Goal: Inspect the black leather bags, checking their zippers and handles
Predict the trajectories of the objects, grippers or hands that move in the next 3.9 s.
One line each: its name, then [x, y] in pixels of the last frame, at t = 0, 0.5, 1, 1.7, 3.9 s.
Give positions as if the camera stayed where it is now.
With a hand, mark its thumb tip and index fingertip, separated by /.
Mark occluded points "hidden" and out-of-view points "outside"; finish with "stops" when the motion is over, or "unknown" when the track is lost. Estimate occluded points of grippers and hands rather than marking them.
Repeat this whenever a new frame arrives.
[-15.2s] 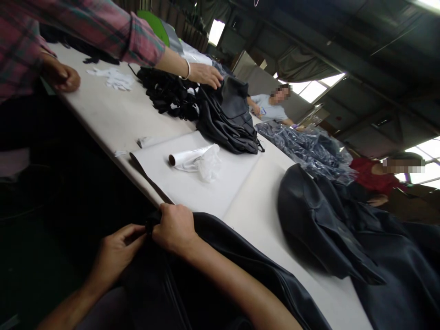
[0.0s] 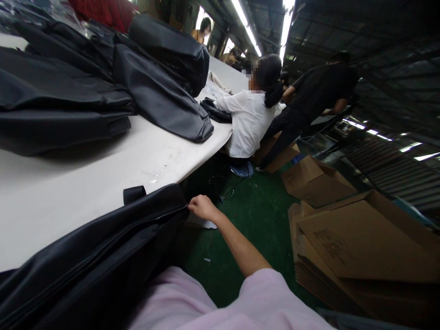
black leather zippered bag: [93, 261] [64, 286] hidden hidden outside
right hand: [189, 209]/[190, 211] [152, 228]/[156, 234] unknown

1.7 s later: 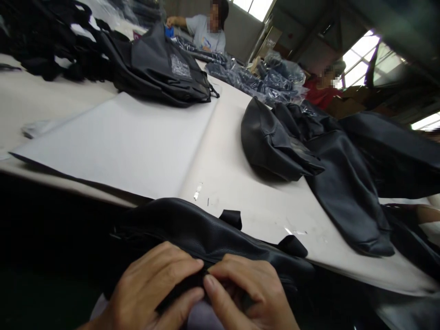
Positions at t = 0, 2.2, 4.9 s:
left hand: [184, 279]/[195, 273] [133, 237]/[135, 230] unknown
right hand: [208, 280]/[206, 294] [226, 259]/[222, 263] unknown

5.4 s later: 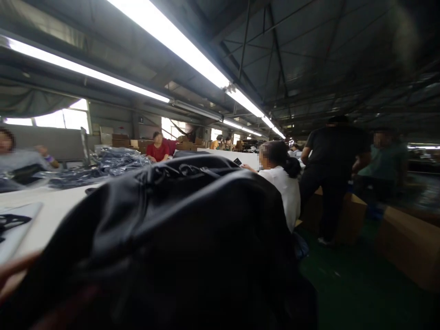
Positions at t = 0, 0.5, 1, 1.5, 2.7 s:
black leather zippered bag: hidden [154, 173] [139, 196] stops

